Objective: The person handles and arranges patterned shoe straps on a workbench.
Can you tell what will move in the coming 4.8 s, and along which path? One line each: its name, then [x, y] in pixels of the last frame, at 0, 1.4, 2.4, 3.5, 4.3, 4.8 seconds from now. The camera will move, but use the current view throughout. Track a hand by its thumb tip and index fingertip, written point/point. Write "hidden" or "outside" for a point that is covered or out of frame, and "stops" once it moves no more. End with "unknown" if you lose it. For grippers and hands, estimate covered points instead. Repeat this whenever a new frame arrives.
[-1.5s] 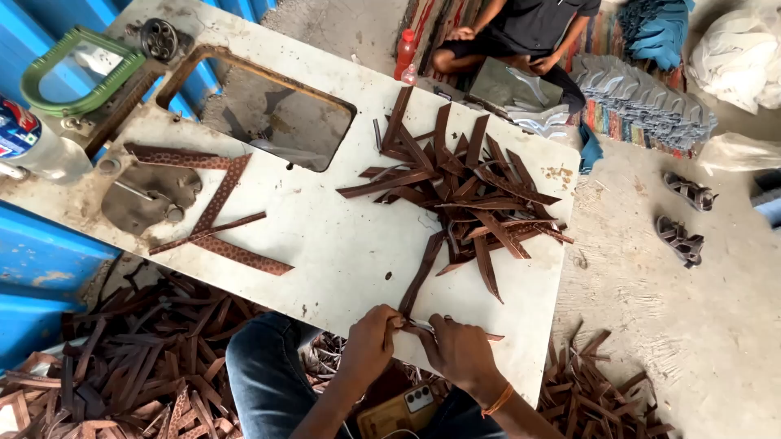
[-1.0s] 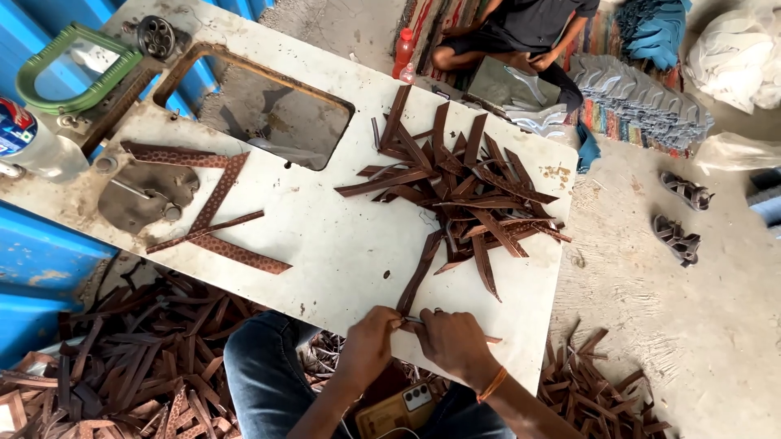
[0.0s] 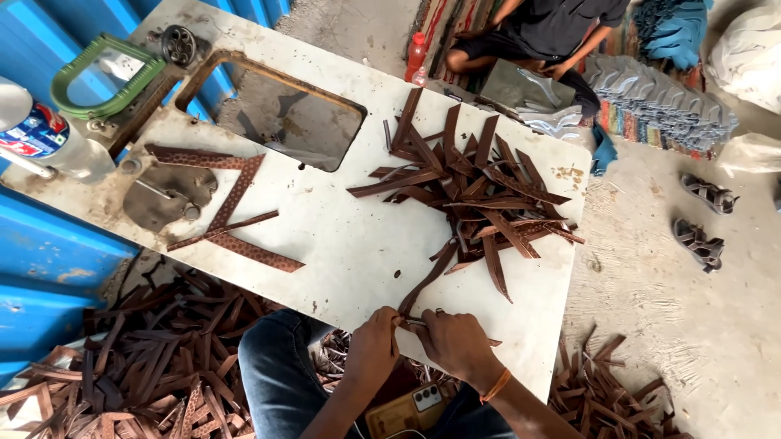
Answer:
small metal thread snips: [417, 322] [405, 320] [407, 320] [400, 324] [397, 321] [413, 330]
left hand: [394, 328]/[392, 318] [381, 314]/[384, 315] [379, 317]/[384, 314] [375, 322]/[375, 323] [356, 315]/[369, 317] [291, 329]/[302, 332]
right hand: [415, 327]/[432, 331] [406, 328]/[422, 330] [402, 325]/[423, 330] [398, 329]/[414, 330] [394, 327]/[405, 326] [426, 346]/[423, 331]

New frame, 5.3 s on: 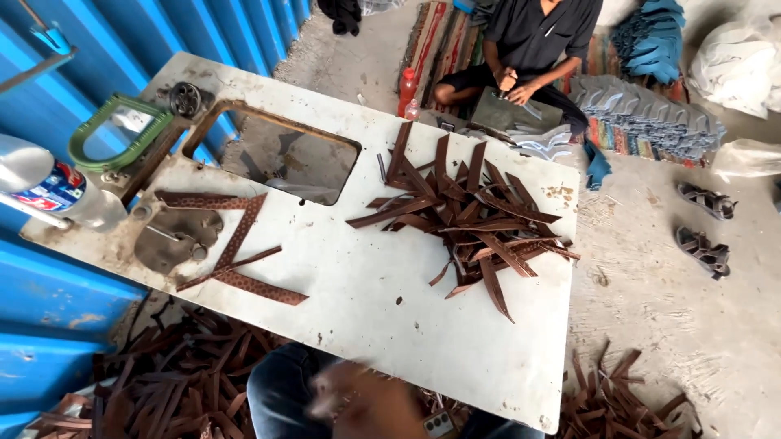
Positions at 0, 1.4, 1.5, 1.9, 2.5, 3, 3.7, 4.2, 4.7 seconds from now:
small metal thread snips: hidden [461, 357] [449, 360] [436, 328] [442, 352] [437, 353] stops
brown V-shaped shoe strap: [400, 211] [411, 317] [416, 313] [422, 322] stops
left hand: [361, 414]/[364, 417] [413, 355]/[413, 338] [401, 359]/[412, 335] [413, 358]/[407, 345] [418, 352]/[414, 347] [415, 344]/[409, 349] [412, 349]/[408, 350] [413, 356]/[409, 348] [414, 357]/[411, 352]
right hand: [336, 391]/[336, 389] [462, 356]/[466, 337] [448, 370]/[446, 344] [434, 335]/[444, 338] [428, 354]/[428, 348] [438, 360]/[446, 351] [433, 361]/[437, 361] [434, 356]/[447, 360] [432, 355]/[449, 362]

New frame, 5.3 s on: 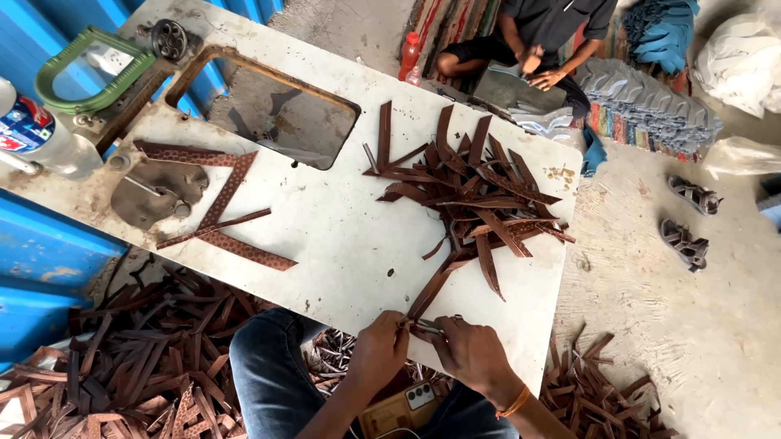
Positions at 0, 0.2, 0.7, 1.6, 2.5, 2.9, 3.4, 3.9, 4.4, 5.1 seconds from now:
small metal thread snips: [428, 328] [426, 327] [424, 326] [444, 333] [421, 321] [420, 323] [416, 322] [414, 324] [439, 328] [418, 290]
left hand: [406, 327]/[402, 321] [406, 327]/[402, 322] [407, 331]/[404, 322] [412, 318]/[406, 311] [399, 317]/[397, 317] [397, 316]/[397, 316] [393, 317]/[393, 315] [394, 321]/[388, 322] [331, 336]/[337, 334] [349, 376]/[361, 379]
right hand: [432, 336]/[442, 336] [430, 335]/[441, 334] [429, 335]/[443, 337] [431, 332]/[445, 319] [412, 327]/[434, 333] [414, 327]/[434, 336] [411, 328]/[428, 334] [409, 327]/[425, 330] [414, 336]/[428, 317] [368, 314]/[355, 291]

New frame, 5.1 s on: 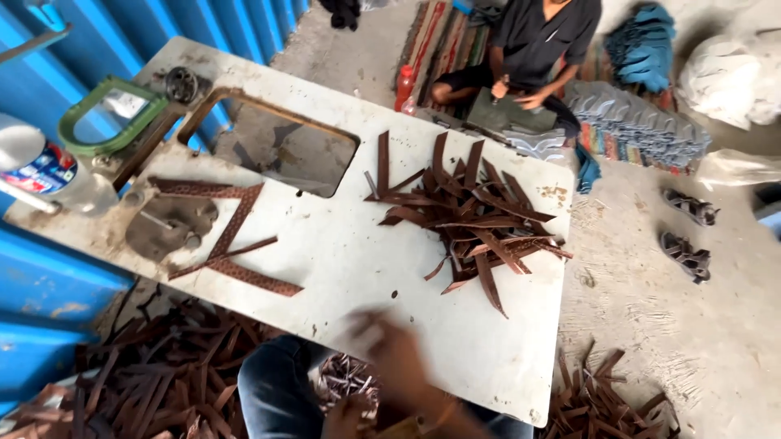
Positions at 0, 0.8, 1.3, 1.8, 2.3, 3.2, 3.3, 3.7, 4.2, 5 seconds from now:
small metal thread snips: [415, 314] [390, 273] [435, 319] [423, 315] [433, 321] [452, 332] [445, 346] [427, 352] [421, 346] [418, 343]
brown V-shaped shoe strap: [383, 173] [383, 173] [383, 173] [334, 252] [316, 276] [410, 311] [411, 309] [420, 315] [414, 311] [404, 309]
left hand: [353, 408]/[365, 411] [365, 393]/[362, 380] [388, 307]/[386, 295] [359, 282]/[365, 255] [344, 293]/[354, 279] [399, 352]/[393, 348] [406, 353]/[394, 345] [398, 344]/[399, 339] stops
right hand: [366, 341]/[353, 319] [390, 276]/[386, 257] [430, 320]/[424, 291] [418, 322]/[412, 295] [402, 296]/[394, 282] [438, 338]/[444, 335] [430, 346]/[430, 348] [428, 343]/[425, 346] [415, 354]/[431, 353] [414, 349]/[432, 354]

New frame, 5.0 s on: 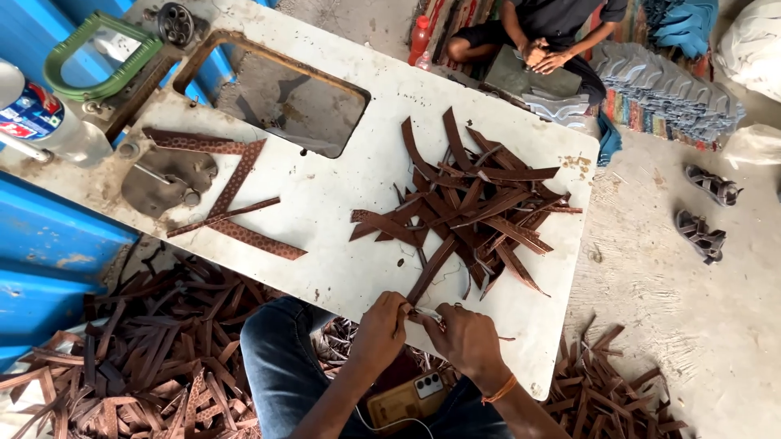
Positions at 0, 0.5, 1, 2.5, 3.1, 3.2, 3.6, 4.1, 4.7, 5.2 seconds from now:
left hand: [405, 309]/[403, 309] [404, 310]/[404, 309] [403, 308]/[403, 308] [401, 312]/[399, 310] [394, 307]/[395, 307] [396, 308]/[395, 308] [392, 306]/[393, 309] [391, 316]/[393, 310] [394, 329]/[398, 314] [383, 302]/[387, 305]

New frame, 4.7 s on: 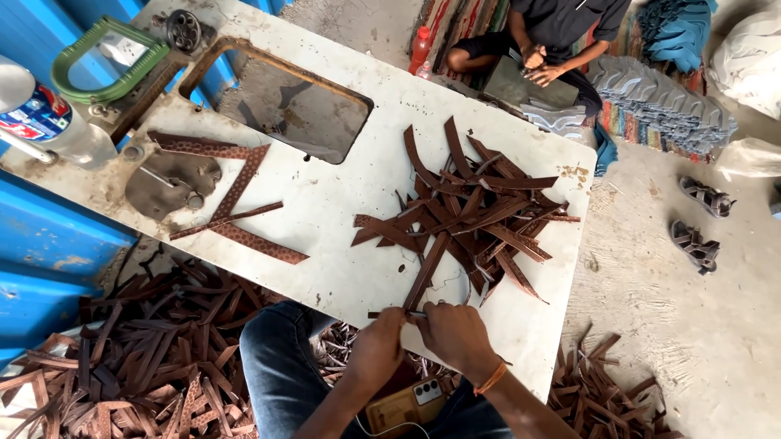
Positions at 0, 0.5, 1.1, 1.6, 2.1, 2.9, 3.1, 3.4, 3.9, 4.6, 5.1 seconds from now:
small metal thread snips: [417, 315] [416, 319] [410, 319] [412, 313] [428, 324] [409, 261] [422, 263] [443, 294] [480, 349] [421, 331] [442, 328]
brown V-shaped shoe strap: [393, 233] [393, 233] [393, 233] [393, 233] [393, 233] [393, 233] [426, 241] [447, 288] [418, 287] [416, 295] [426, 295]
left hand: [396, 333]/[401, 319] [385, 307]/[389, 310] [386, 308]/[389, 310] [387, 322]/[386, 314] [350, 314]/[363, 316] [386, 371]/[389, 368] [397, 362]/[402, 363] [406, 317]/[419, 315] [422, 306]/[408, 289] [415, 332]/[410, 308] [408, 322]/[404, 320]
right hand: [414, 318]/[433, 327] [412, 323]/[432, 330] [405, 320]/[423, 329] [405, 318]/[422, 324] [405, 332]/[425, 318] [408, 266]/[420, 242] [420, 259]/[430, 245] [453, 314]/[443, 317] [468, 343]/[469, 337] [429, 320]/[422, 312] [425, 331]/[443, 333]

